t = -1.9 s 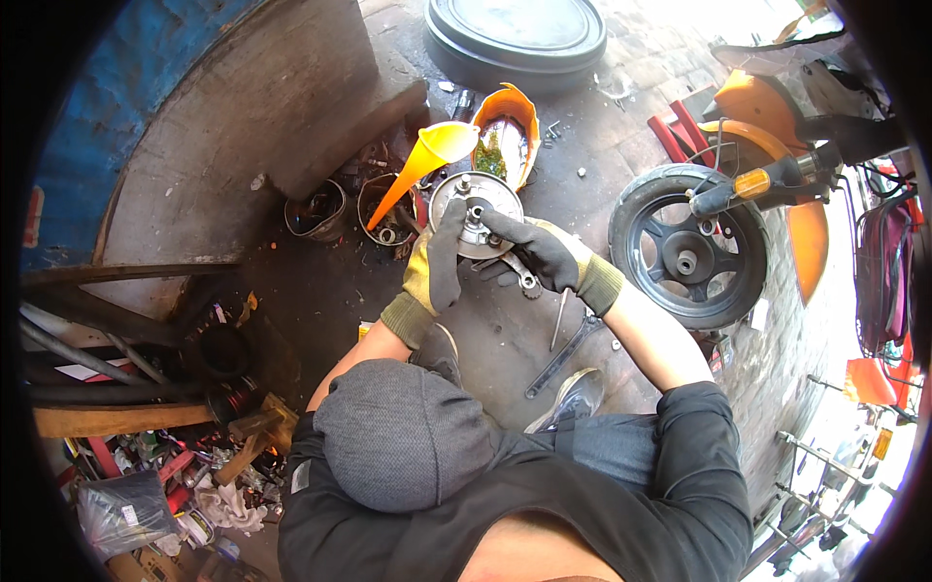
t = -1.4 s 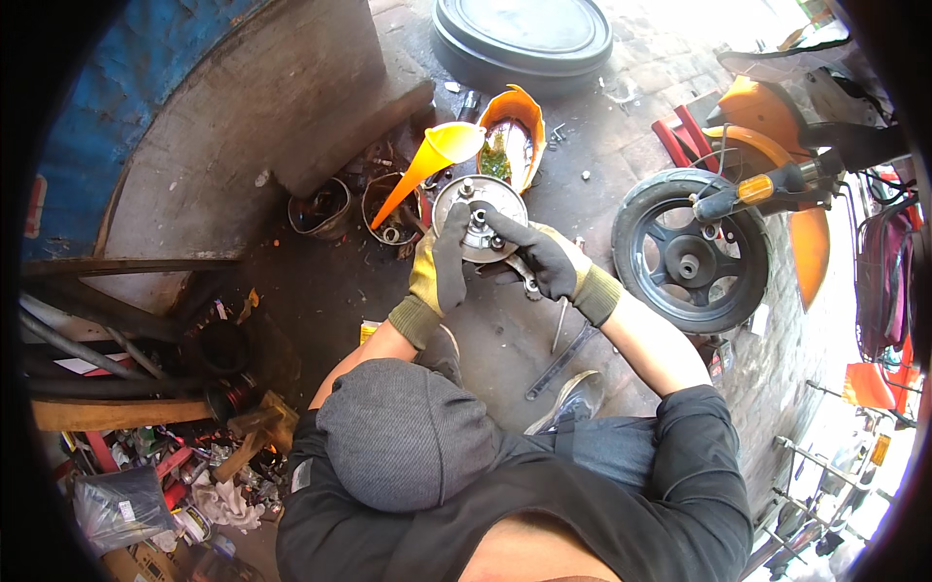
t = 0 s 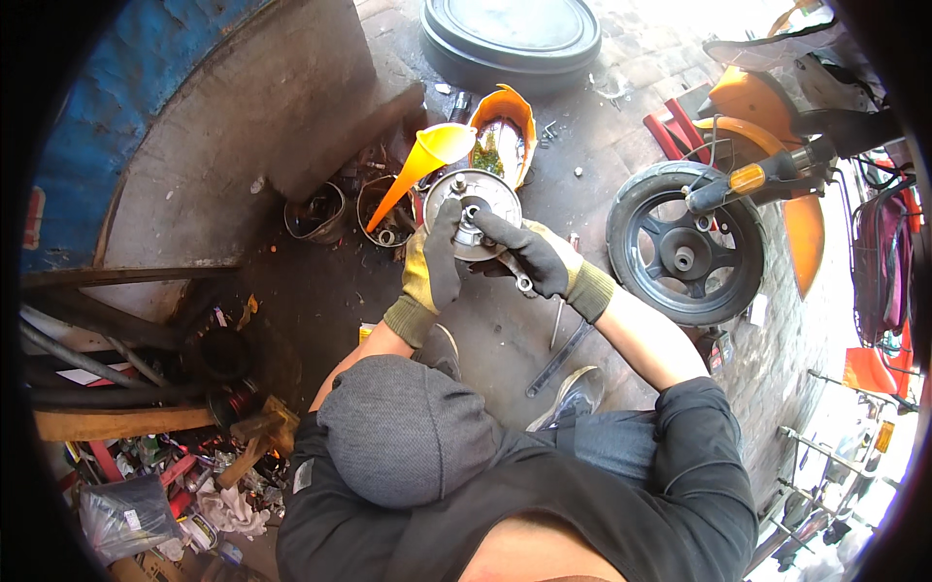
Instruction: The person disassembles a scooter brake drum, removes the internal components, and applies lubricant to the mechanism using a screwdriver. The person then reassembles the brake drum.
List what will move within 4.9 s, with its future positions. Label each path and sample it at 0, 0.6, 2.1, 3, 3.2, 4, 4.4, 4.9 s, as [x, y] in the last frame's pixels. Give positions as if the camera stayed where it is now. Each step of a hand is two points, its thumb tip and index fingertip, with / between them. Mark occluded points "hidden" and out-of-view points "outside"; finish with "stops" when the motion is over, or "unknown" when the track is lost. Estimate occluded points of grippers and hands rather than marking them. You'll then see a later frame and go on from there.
round silver brake backing plate: [473, 214] [467, 212] [450, 236] stops
left hand: [453, 201]/[474, 201] [445, 198]/[470, 196] [456, 207]/[450, 199] [443, 204]/[442, 198] [443, 203]/[442, 198] [445, 202]/[444, 191] stops
right hand: [487, 215]/[466, 226] [484, 214]/[465, 217] [493, 271]/[493, 281] [490, 263]/[489, 278] [490, 259]/[494, 278] stops

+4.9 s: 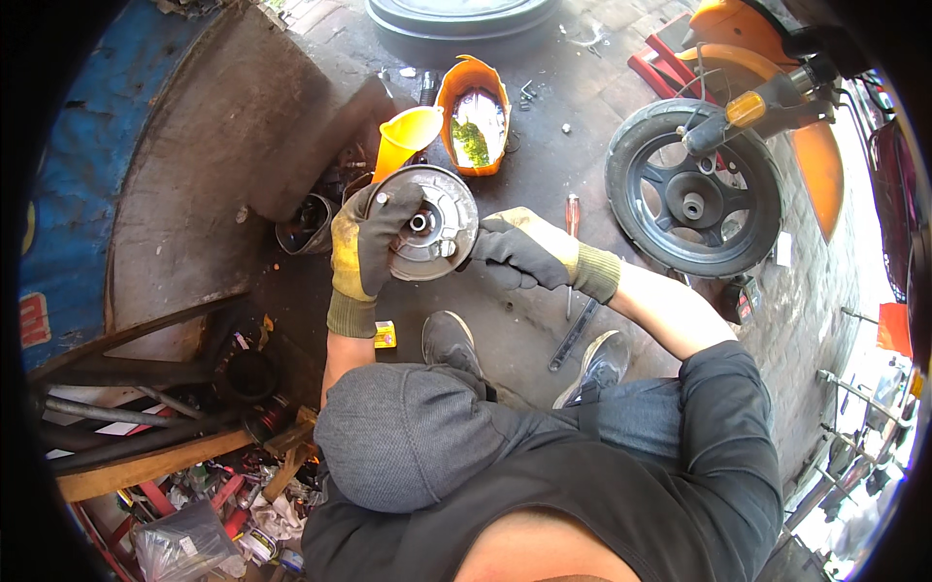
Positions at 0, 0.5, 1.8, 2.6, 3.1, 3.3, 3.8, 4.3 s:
round silver brake backing plate: [421, 223] [423, 224] [424, 222] [423, 227] [422, 228] [422, 226] [418, 223] [399, 188]
left hand: [413, 194]/[413, 182] [414, 195]/[413, 185] [421, 194]/[418, 187] [422, 199]/[418, 192] [419, 196]/[415, 191] [418, 199]/[412, 190] [412, 195]/[406, 184] [391, 191]/[392, 170]
right hand: [472, 244]/[486, 262] [469, 246]/[476, 259] [478, 246]/[485, 258] [471, 251]/[477, 262] [469, 249]/[473, 260] [472, 249]/[477, 259] [469, 245]/[479, 259] [460, 264]/[434, 229]

